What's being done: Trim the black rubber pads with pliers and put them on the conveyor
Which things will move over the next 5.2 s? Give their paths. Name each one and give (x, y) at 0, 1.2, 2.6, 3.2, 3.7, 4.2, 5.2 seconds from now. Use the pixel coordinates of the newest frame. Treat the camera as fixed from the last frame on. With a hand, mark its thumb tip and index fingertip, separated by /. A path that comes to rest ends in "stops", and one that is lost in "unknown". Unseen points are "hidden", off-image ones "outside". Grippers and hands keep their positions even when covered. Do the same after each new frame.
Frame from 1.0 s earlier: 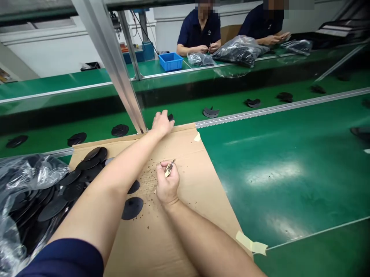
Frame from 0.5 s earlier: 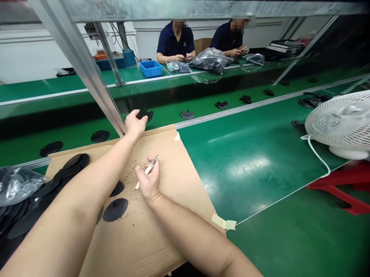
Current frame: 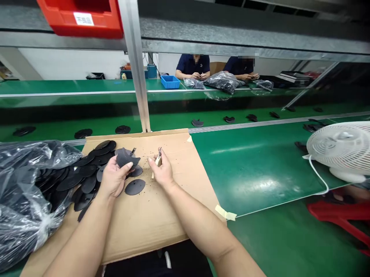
pliers with cream handles: (158, 159) (145, 166) (141, 174) (141, 175) (141, 174) (130, 185) (141, 175)
curved black pad with stem: (127, 159) (124, 163) (127, 169) (129, 171) (126, 158) (121, 155) (122, 158)
flat black oval pad: (135, 187) (135, 187) (135, 187) (135, 187) (135, 187) (135, 187) (140, 180)
left hand: (133, 164)/(125, 156) (125, 161)/(124, 162) (130, 160)/(131, 160) (131, 161)/(132, 161) (122, 154)/(120, 157) (121, 157)/(118, 157) (128, 160)/(124, 158)
right hand: (149, 159)/(158, 149) (143, 168)/(141, 160) (141, 178)/(136, 168) (146, 178)/(140, 170) (140, 177)/(137, 172) (135, 184)/(129, 184) (147, 179)/(142, 175)

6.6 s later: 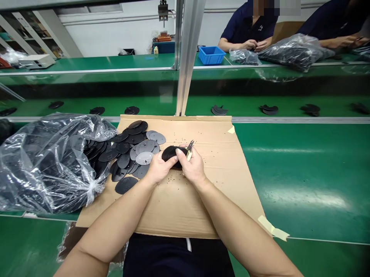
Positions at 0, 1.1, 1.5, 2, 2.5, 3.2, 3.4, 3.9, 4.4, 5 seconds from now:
pliers with cream handles: (190, 151) (189, 154) (187, 158) (188, 155) (192, 153) (211, 147) (212, 147) (214, 148) (202, 144) (185, 151)
curved black pad with stem: (173, 155) (171, 153) (173, 152) (170, 157) (172, 159) (159, 110) stops
curved black pad with stem: (219, 111) (219, 111) (219, 111) (219, 111) (219, 111) (219, 111) (219, 111) (214, 102) (175, 137) (162, 146)
left hand: (178, 156)/(177, 150) (171, 148)/(174, 151) (173, 150)/(176, 151) (174, 159)/(168, 157) (174, 159)/(170, 159) (180, 115)/(181, 110) (204, 119)/(204, 112) (213, 111)/(211, 104) (179, 135)/(173, 130) (167, 146)/(164, 138)
right hand: (177, 150)/(180, 148) (179, 156)/(178, 153) (178, 157)/(176, 154) (182, 154)/(179, 152) (182, 152)/(182, 152) (208, 142)/(205, 141) (210, 142)/(206, 141) (211, 143)/(208, 142) (191, 144)/(191, 142) (182, 153)/(181, 146)

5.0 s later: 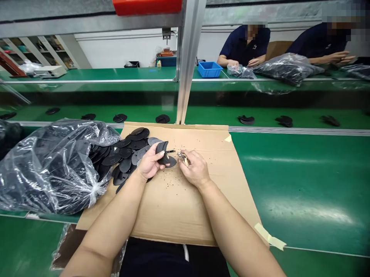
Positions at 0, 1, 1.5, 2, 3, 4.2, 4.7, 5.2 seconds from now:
pliers with cream handles: (183, 158) (182, 159) (180, 162) (175, 167) (175, 168) (178, 164) (192, 160) (196, 154)
curved black pad with stem: (162, 152) (163, 152) (163, 148) (164, 160) (166, 160) (160, 149) (168, 156) (172, 159)
flat black oval pad: (170, 162) (170, 162) (170, 162) (170, 162) (170, 162) (171, 168) (177, 158) (174, 159)
left hand: (166, 152)/(164, 144) (167, 153)/(164, 145) (161, 147)/(160, 145) (169, 152)/(168, 152) (168, 150)/(167, 149) (164, 147)/(161, 145) (177, 160)/(176, 153) (178, 161)/(176, 155)
right hand: (181, 159)/(180, 152) (182, 163)/(177, 157) (177, 165)/(174, 158) (174, 170)/(169, 162) (177, 170)/(173, 166) (176, 166)/(174, 164) (184, 155)/(185, 157) (188, 151)/(187, 152)

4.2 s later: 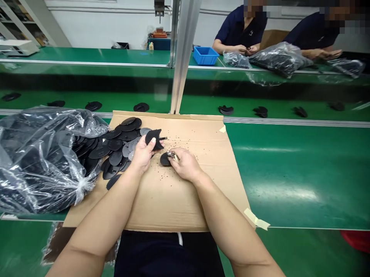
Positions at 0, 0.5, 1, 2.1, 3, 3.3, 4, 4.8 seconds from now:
pliers with cream handles: (173, 155) (188, 151) (192, 145) (190, 142) (189, 146) (188, 147) (189, 146) (186, 153)
curved black pad with stem: (154, 139) (163, 148) (167, 151) (173, 155) (174, 153) (177, 154) (172, 149) (165, 150)
flat black oval pad: (166, 159) (172, 149) (169, 151) (172, 155) (173, 153) (175, 154) (169, 149) (166, 150)
left hand: (158, 137)/(155, 135) (173, 151)/(171, 144) (173, 152)/(171, 145) (179, 155)/(176, 150) (177, 153)/(175, 146) (178, 154)/(176, 147) (174, 148)/(171, 144) (170, 153)/(165, 142)
right hand: (171, 157)/(169, 155) (180, 146)/(180, 147) (184, 142)/(183, 143) (186, 138)/(180, 144) (191, 140)/(180, 144) (190, 140)/(179, 144) (185, 139)/(181, 142) (174, 154)/(175, 149)

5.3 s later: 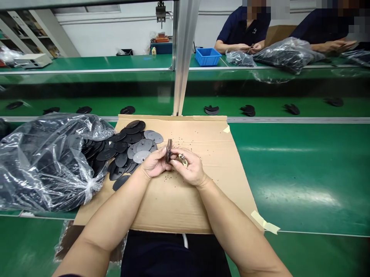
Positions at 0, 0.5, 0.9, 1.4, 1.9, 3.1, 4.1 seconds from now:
pliers with cream handles: (182, 159) (184, 159) (182, 159) (196, 148) (212, 146) (187, 147) (175, 153)
curved black pad with stem: (169, 151) (172, 152) (172, 150) (146, 117) (142, 110) stops
curved black pad with stem: (212, 110) (212, 110) (212, 110) (212, 110) (212, 110) (158, 146) (153, 148)
flat black oval pad: (169, 151) (172, 152) (170, 150) (153, 115) hidden hidden hidden
left hand: (168, 149)/(173, 147) (172, 148)/(176, 152) (172, 147)/(174, 153) (156, 114)/(151, 109) (205, 114)/(204, 110) (158, 142)/(158, 139) (157, 144)/(156, 140)
right hand: (172, 162)/(170, 152) (176, 157)/(172, 153) (175, 156)/(172, 154) (189, 144)/(190, 139) (207, 139)/(205, 139) (181, 148)/(184, 135) (174, 156)/(172, 147)

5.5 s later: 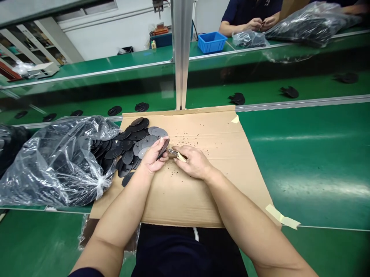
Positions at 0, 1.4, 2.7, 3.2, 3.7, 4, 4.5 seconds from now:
pliers with cream handles: (177, 155) (177, 134) (182, 140) (189, 137) (189, 135) (190, 133) (185, 136)
curved black pad with stem: (163, 148) (151, 136) (162, 141) (168, 144) (170, 146) (173, 147) (169, 146)
left hand: (166, 138)/(168, 138) (141, 132)/(141, 135) (167, 138)/(167, 135) (173, 143)/(170, 139) (174, 146)/(172, 139) stops
right hand: (176, 159)/(171, 149) (175, 140)/(173, 135) (174, 143)/(177, 137) (179, 140)/(180, 136) (182, 134)/(181, 134) (184, 133)/(181, 139) (178, 136)/(177, 138)

